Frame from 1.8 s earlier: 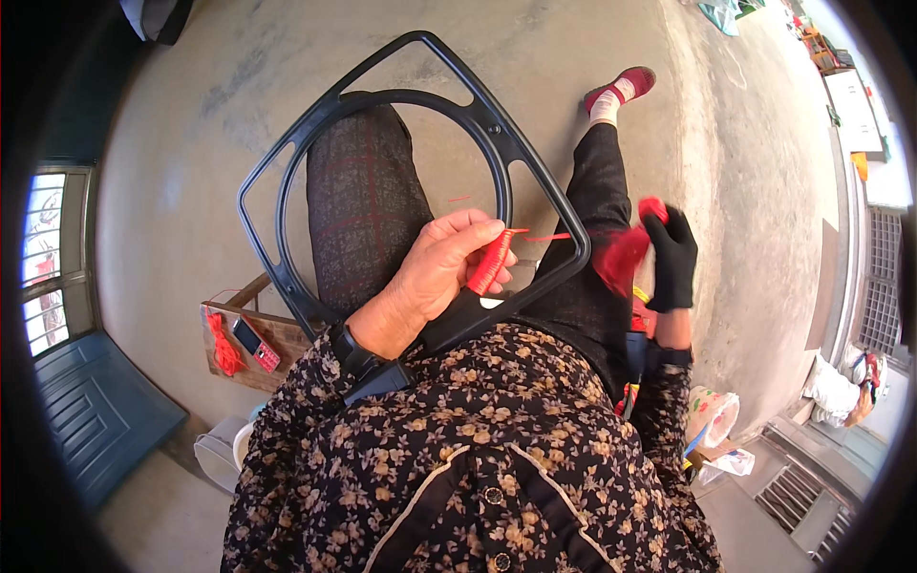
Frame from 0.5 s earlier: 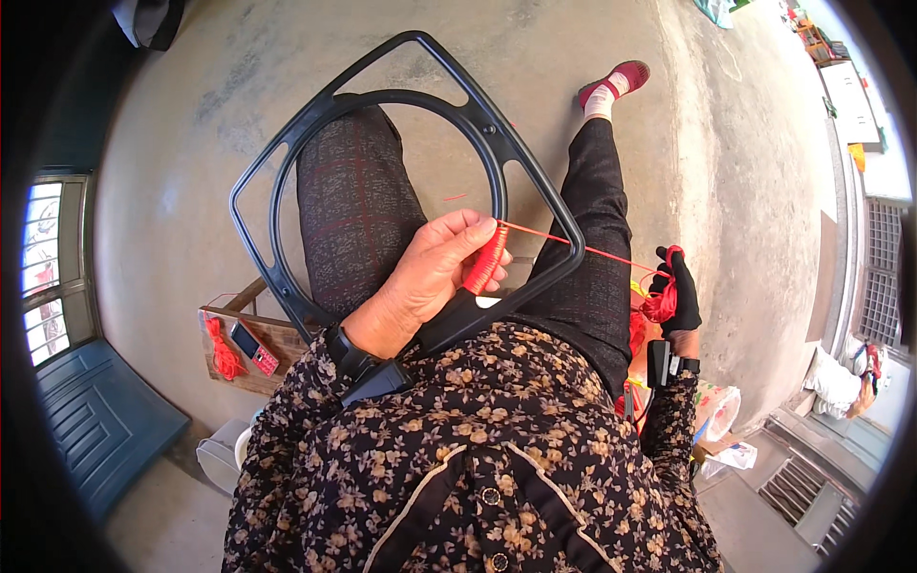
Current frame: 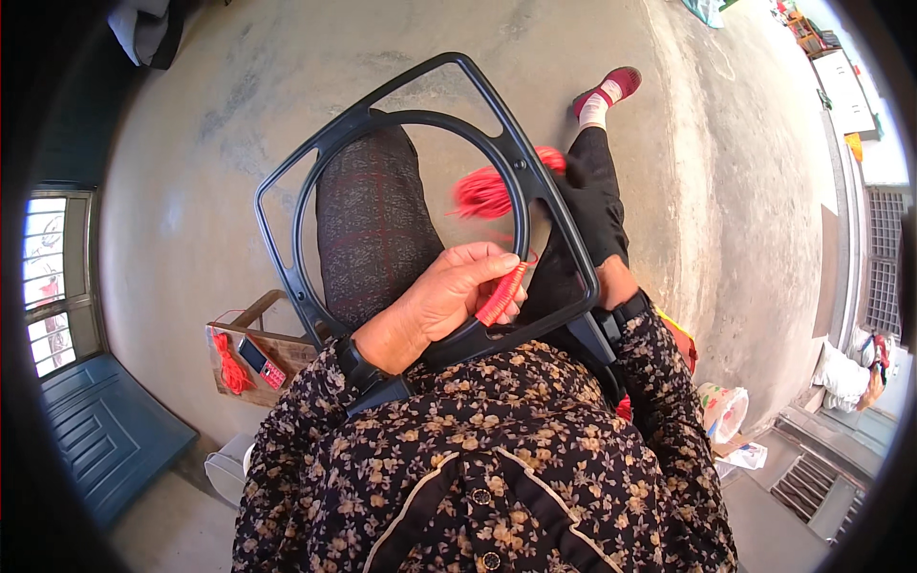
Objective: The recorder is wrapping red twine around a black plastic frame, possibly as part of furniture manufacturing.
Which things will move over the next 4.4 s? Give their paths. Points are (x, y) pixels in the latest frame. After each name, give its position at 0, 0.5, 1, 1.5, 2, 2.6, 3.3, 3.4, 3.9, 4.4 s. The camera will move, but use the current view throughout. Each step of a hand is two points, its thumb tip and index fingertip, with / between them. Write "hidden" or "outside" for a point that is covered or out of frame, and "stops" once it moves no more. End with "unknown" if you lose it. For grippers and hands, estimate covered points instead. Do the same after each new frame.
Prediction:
red twine bundle: (499, 186) (546, 264) (625, 263) (618, 255) (520, 268) (541, 283) (646, 298) (651, 302) (622, 254) (589, 274)
left hand: (508, 255)/(512, 270) (502, 248)/(510, 257) (501, 240)/(512, 256) (493, 233)/(499, 246) (504, 275)/(520, 266) (495, 237)/(502, 249) (497, 235)/(516, 248) (496, 241)/(514, 255) (496, 222)/(511, 236) (501, 222)/(513, 236)
right hand: (544, 182)/(543, 178) (541, 246)/(521, 218) (661, 234)/(634, 224) (630, 218)/(627, 211) (561, 176)/(496, 181) (550, 267)/(537, 248) (666, 256)/(641, 252) (666, 258)/(642, 255) (632, 220)/(616, 202) (603, 237)/(581, 233)

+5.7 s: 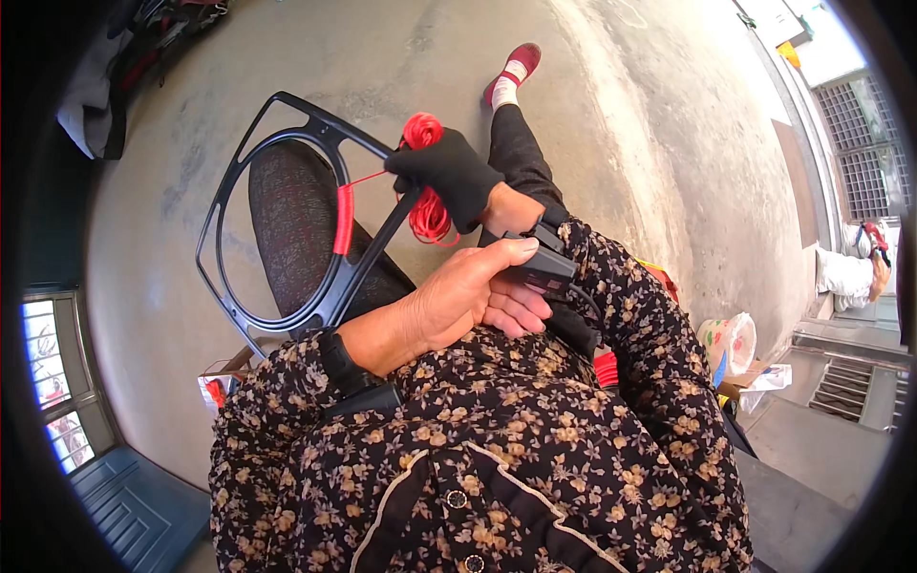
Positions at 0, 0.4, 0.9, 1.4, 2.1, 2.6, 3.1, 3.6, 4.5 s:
black plastic frame: (301, 226) (293, 229) (294, 235) (296, 242) (321, 230) (342, 238) (338, 232) (363, 227) (346, 223)
red twine bundle: (426, 193) (414, 208) (413, 228) (434, 231) (482, 234) (563, 203) (603, 217) (419, 207) (553, 246)
left hand: (524, 241)/(545, 285) (520, 237)/(539, 300) (547, 333)/(543, 331) (315, 200)/(325, 204) (372, 214)/(390, 224) (381, 206)/(401, 213) (398, 225)/(416, 235) (450, 248)/(466, 264) (423, 230)/(438, 247)
right hand: (393, 159)/(397, 163) (376, 186)/(386, 179) (377, 206)/(389, 196) (394, 213)/(405, 206) (443, 205)/(448, 202) (618, 259)/(605, 252) (636, 193)/(616, 184) (462, 187)/(455, 174) (553, 224)/(533, 211)

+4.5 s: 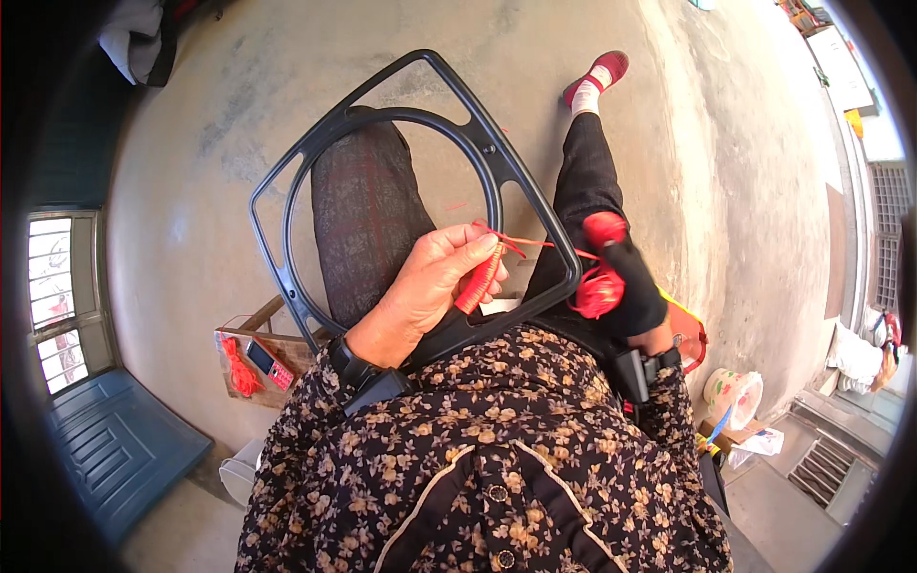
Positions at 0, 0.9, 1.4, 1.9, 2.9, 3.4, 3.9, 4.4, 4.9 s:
black plastic frame: (413, 211) (434, 213) (421, 211) (423, 212) (437, 217) (420, 211) (413, 212) (438, 215) (420, 214)
red twine bundle: (600, 272) (509, 181) (549, 268) (621, 258) (501, 254) (547, 288) (677, 302) (508, 184) (552, 274)
left hand: (489, 235)/(498, 253) (520, 258)/(520, 276) (510, 252)/(520, 263) (499, 240)/(507, 257) (511, 264)/(526, 274) (505, 241)/(515, 257) (491, 231)/(499, 249) (524, 258)/(527, 272) (510, 251)/(520, 266)
right hand: (606, 252)/(589, 234) (562, 180)/(561, 164) (534, 234)/(521, 207) (659, 245)/(635, 234) (556, 202)/(508, 188) (545, 269)/(537, 244) (686, 276)/(670, 263) (569, 168)/(568, 153) (541, 250)/(525, 231)

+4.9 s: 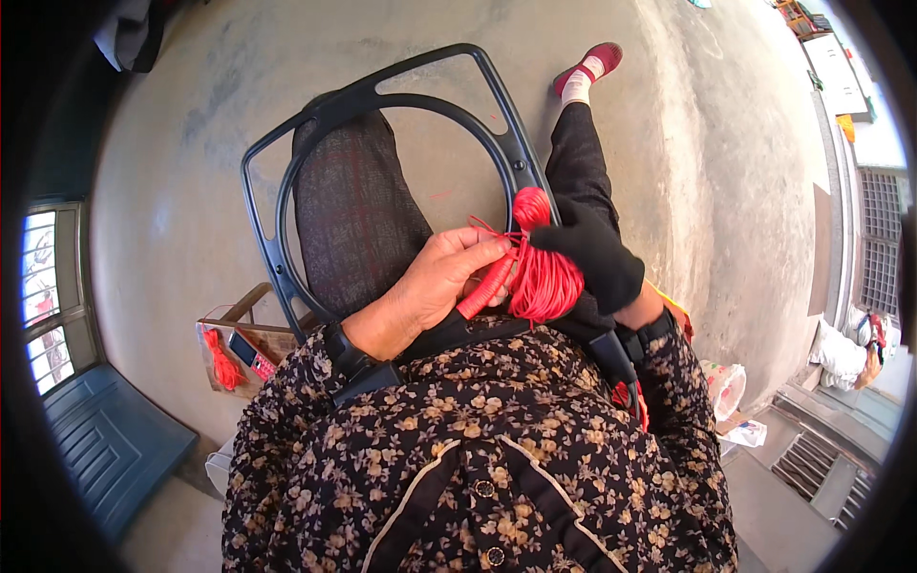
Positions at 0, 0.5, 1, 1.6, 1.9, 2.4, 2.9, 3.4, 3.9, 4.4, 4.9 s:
red twine bundle: (540, 265) (566, 262) (662, 284) (615, 232) (467, 210) (533, 250) (568, 305) (644, 278) (474, 198) (527, 243) (517, 237)
left hand: (497, 241)/(507, 256) (504, 240)/(514, 261) (498, 238)/(510, 259) (496, 231)/(501, 249) (501, 247)/(515, 262) (501, 241)/(512, 250) (498, 232)/(505, 251) (496, 219)/(503, 231) (515, 250)/(523, 265) (508, 253)/(519, 254) (520, 247)/(529, 243)
right hand: (530, 240)/(513, 220) (581, 245)/(552, 241) (687, 250)/(668, 225) (617, 204)/(619, 190) (537, 182)/(511, 179) (531, 222)/(506, 184) (569, 300)/(544, 261) (662, 247)/(643, 246) (548, 177)/(529, 176) (547, 208)/(505, 194) (525, 215)/(517, 159)

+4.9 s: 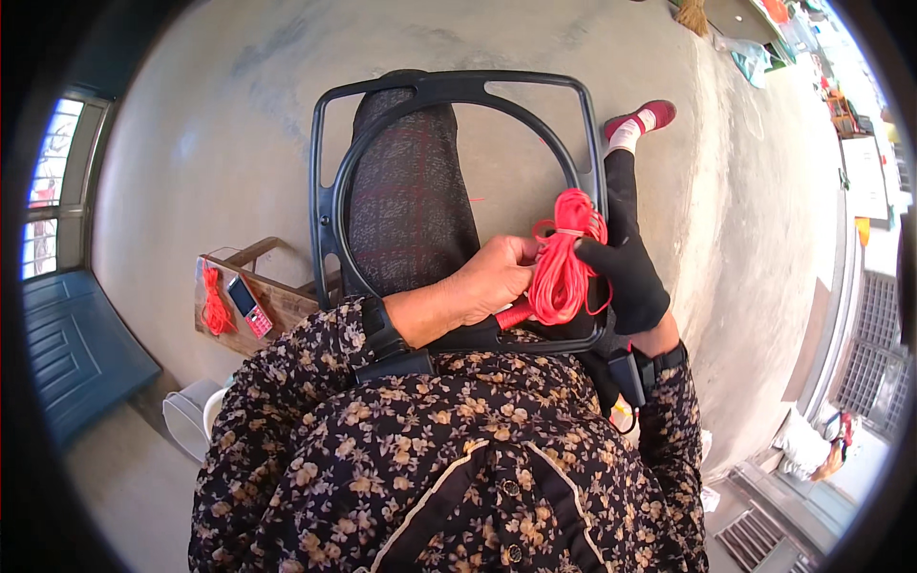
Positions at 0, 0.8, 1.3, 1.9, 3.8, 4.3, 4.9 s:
black plastic frame: (458, 212) (447, 201) (447, 202) (446, 194) (470, 194) (457, 190) (484, 207)
red twine bundle: (565, 261) (549, 286) (551, 293) (631, 337) (626, 281) (681, 349) (528, 213)
left hand: (560, 270)/(567, 269) (546, 245)/(552, 255) (546, 247)/(548, 264) (538, 230)/(543, 254) (540, 244)/(546, 261) (528, 227)/(532, 244) (552, 275)/(552, 289)
right hand: (582, 243)/(581, 188) (597, 298)/(624, 250) (563, 287)/(560, 261) (675, 282)/(643, 272) (631, 292)/(632, 270) (704, 330)/(693, 316) (604, 215)/(580, 203)

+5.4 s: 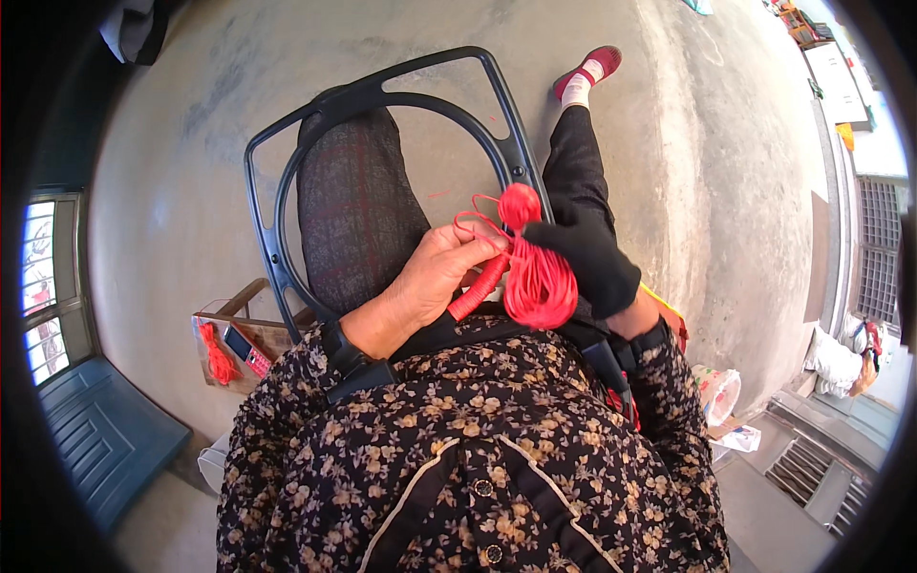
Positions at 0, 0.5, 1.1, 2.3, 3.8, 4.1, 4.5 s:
red twine bundle: (534, 264) (576, 273) (643, 236) (537, 276) (587, 183) (487, 251) (535, 272)
left hand: (494, 242)/(500, 247) (495, 234)/(499, 251) (483, 224)/(483, 239) (489, 228)/(496, 242) (505, 251)/(520, 273) (513, 265)/(526, 281) (500, 242)/(509, 249)
right hand: (525, 234)/(515, 210) (585, 243)/(567, 231) (643, 229)/(652, 216) (564, 249)/(543, 243) (609, 187)/(614, 174) (543, 183)/(512, 173) (517, 243)/(507, 215)

